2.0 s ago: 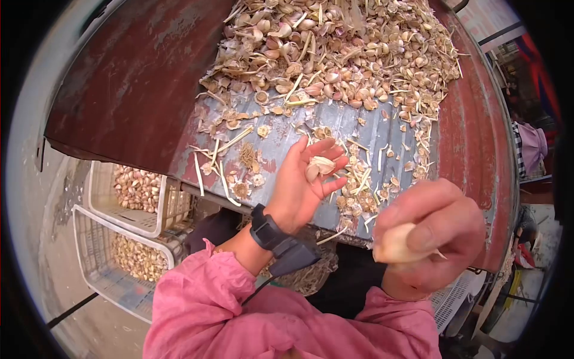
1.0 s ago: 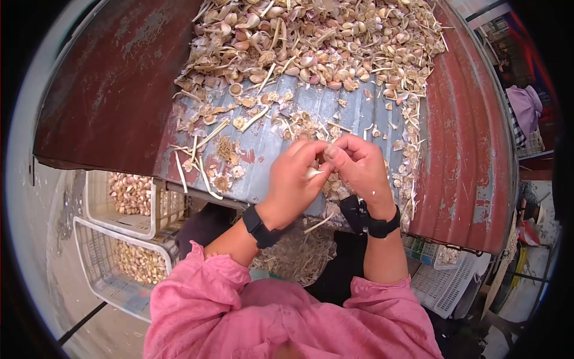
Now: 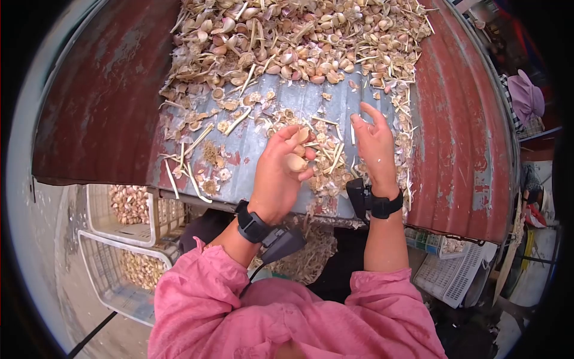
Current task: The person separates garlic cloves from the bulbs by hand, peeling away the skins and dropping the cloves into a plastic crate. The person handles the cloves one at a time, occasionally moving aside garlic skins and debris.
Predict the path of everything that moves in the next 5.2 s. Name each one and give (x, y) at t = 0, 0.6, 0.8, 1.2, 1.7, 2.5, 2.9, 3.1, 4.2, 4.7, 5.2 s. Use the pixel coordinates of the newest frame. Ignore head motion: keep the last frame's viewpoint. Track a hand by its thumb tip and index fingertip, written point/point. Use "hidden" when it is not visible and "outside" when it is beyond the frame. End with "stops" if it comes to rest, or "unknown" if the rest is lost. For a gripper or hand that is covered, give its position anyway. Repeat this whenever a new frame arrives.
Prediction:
handful of garlic cloves: (295, 162) (285, 158) (283, 157) (288, 166) (288, 164) (287, 149) (294, 156) (296, 148) hidden hidden hidden
cream garlic clove: hidden hidden hidden (328, 73) (291, 135) (313, 135) (316, 139) (334, 123) (369, 119) (315, 175) (368, 184)
left hand: (286, 131)/(299, 127) (278, 131)/(285, 133) (275, 132)/(284, 131) (281, 137)/(293, 135) (276, 134)/(291, 130) (308, 139)/(307, 128) (316, 144)/(311, 133) (288, 128)/(295, 138) unknown
right hand: (358, 116)/(357, 110) (315, 82)/(317, 78) (321, 90)/(315, 89) (332, 76)/(330, 68) (302, 123)/(301, 114) (320, 138)/(309, 127) (331, 140)/(311, 136) (340, 128)/(325, 120) (371, 122)/(363, 106) (317, 186)/(309, 156) (398, 172)/(392, 161)

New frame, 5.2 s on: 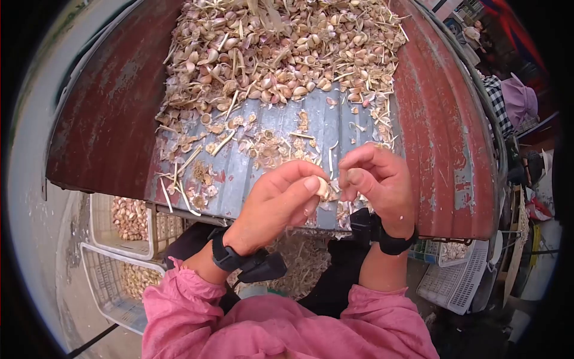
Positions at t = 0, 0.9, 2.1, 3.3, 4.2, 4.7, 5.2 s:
cream garlic clove: (322, 188) hidden (280, 169) hidden (275, 165) (300, 171) (285, 163)
tan garlic clove: hidden (318, 127) (310, 123) (326, 123) (279, 148) (303, 156) (282, 151)
left hand: (314, 179)/(324, 179) outside (274, 145)/(285, 146) (225, 357)/outside (270, 137)/(277, 132) (285, 141)/(307, 141) (272, 141)/(282, 143)
right hand: (349, 174)/(343, 165) (326, 125)/(313, 121) (310, 127)/(307, 118) (329, 120)/(324, 120) (405, 328)/(425, 316) (351, 252)/(374, 217) (362, 106)/(366, 103)

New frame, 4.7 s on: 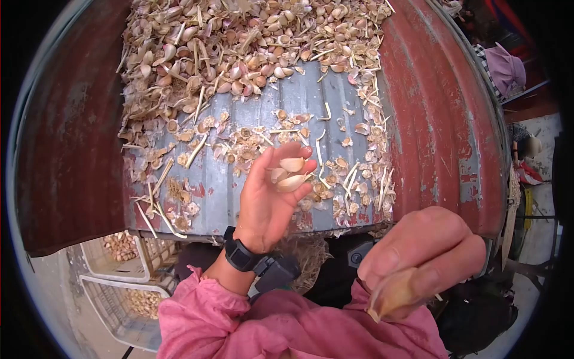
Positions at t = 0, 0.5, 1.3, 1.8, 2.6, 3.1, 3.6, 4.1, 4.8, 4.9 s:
cream garlic clove: (290, 183) (270, 172) (280, 178) (286, 182) (272, 185) (261, 187) hidden hidden (264, 182) (246, 178)
tan garlic clove: (291, 164) (264, 158) (278, 165) (287, 170) (269, 172) (256, 173) hidden hidden hidden hidden
pinkish garlic clove cluster: hidden hidden hidden hidden hidden hidden (318, 77) (291, 165) (284, 162) (263, 159)
left hand: (267, 149)/(293, 143) (251, 147)/(263, 147) (260, 153)/(262, 142) (263, 148)/(291, 142) (271, 146)/(280, 141) (244, 142)/(257, 146) (247, 137)/(256, 133) (288, 160)/(297, 156) (291, 169)/(282, 146) (269, 160)/(267, 147)
right hand: (371, 315)/(401, 284) (348, 87)/(351, 82) (347, 111)/(351, 102) (299, 169)/(293, 127) (283, 158)/(287, 146) (298, 155)/(289, 155) (314, 81)/(312, 77) (306, 176)/(284, 140) (297, 145)/(275, 135) (304, 138)/(277, 137)

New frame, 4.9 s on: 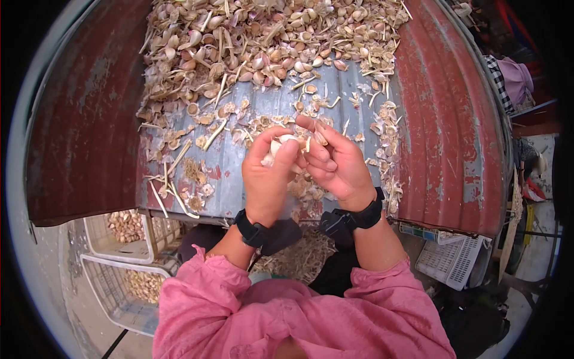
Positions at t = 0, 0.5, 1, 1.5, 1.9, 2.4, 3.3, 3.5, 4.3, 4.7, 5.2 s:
cream garlic clove: (268, 160) (182, 199) (136, 222) (111, 236) hidden hidden hidden hidden hidden hidden hidden
pinkish garlic clove cluster: (285, 144) (289, 144) (163, 207) (115, 235) hidden hidden hidden hidden hidden hidden hidden
white garlic clove: hidden hidden hidden hidden hidden hidden (311, 144) (290, 136) (260, 146) (269, 151) (278, 157)
left hand: (291, 145)/(290, 133) (298, 143)/(299, 136) (280, 151)/(294, 147) (96, 237)/(109, 219) (111, 234)/(122, 222) (269, 134)/(285, 132) (299, 139)/(312, 146) (277, 132)/(294, 138) (259, 122)/(269, 122) (264, 125)/(272, 120) (273, 128)/(285, 129)
right hand: (324, 127)/(300, 125) (311, 135)/(308, 157) (294, 160)/(296, 146) (362, 127)/(349, 115) (374, 115)/(363, 108) (349, 62)/(353, 61) (330, 131)/(315, 136) (353, 123)/(336, 127) (321, 121)/(314, 113) (313, 74)/(311, 68) (296, 121)/(290, 105)

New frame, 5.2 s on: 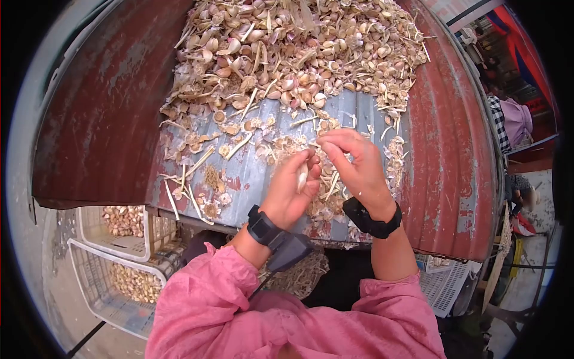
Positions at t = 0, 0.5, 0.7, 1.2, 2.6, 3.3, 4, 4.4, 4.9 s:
white garlic clove: (302, 178) (293, 173) (298, 177) (293, 173) (280, 172) (298, 198) (319, 230) (312, 212) (273, 194)
pinkish garlic clove: hidden hidden hidden hidden (298, 121) (318, 251) (331, 244) (338, 240) (292, 127)
left hand: (302, 150)/(311, 153) (290, 146)/(303, 148) (293, 147)/(307, 151) (287, 143)/(300, 144) (261, 141)/(282, 137) (116, 302)/(123, 299) (317, 193)/(329, 190) (301, 170)/(327, 173) (263, 154)/(277, 158)
right hand: (329, 148)/(325, 133) (322, 131)/(320, 121) (313, 147)/(309, 135) (313, 128)/(307, 125) (299, 123)/(300, 117) (321, 258)/(328, 246) outside/(430, 358) (350, 246)/(352, 232) (293, 128)/(289, 128)

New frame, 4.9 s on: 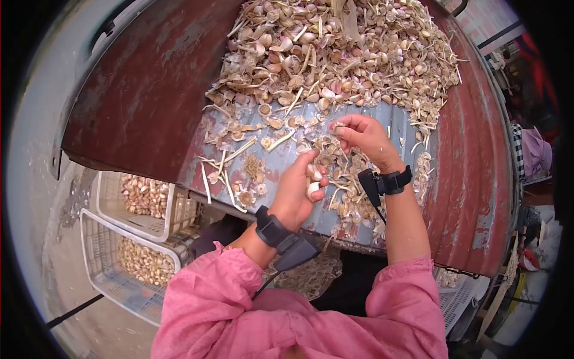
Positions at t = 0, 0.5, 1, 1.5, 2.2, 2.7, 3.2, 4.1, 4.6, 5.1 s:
white garlic clove: (313, 189) (327, 199) (310, 184) (307, 197) (301, 216) hidden hidden hidden hidden hidden
pinkish garlic clove: (337, 128) (362, 171) hidden hidden hidden hidden hidden hidden hidden hidden
cream garlic clove: hidden hidden (323, 104) (345, 169) (305, 180) hidden hidden hidden hidden hidden
loose garlic skins and stems: (345, 175) (345, 175) (345, 175) (345, 175) (353, 179) (293, 288) (287, 288) hidden hidden hidden
small pinkish garlic clove: hidden hidden hidden hidden hidden hidden (331, 96) (258, 141) (318, 129) hidden
left hand: (309, 150)/(321, 156) (330, 163)/(334, 167) (306, 147)/(314, 147) (343, 167)/(349, 166) (297, 181)/(307, 181) (118, 185)/(130, 182) (246, 169)/(263, 166) (296, 152)/(307, 150) (288, 146)/(301, 144) (297, 152)/(307, 150)
right hand: (339, 130)/(334, 129) (354, 181)/(358, 173) (329, 105)/(332, 97) (349, 178)/(350, 159) (357, 145)/(367, 121) (313, 300)/(303, 280) (336, 110)/(334, 105) (272, 145)/(259, 138) (323, 129)/(319, 119) outside

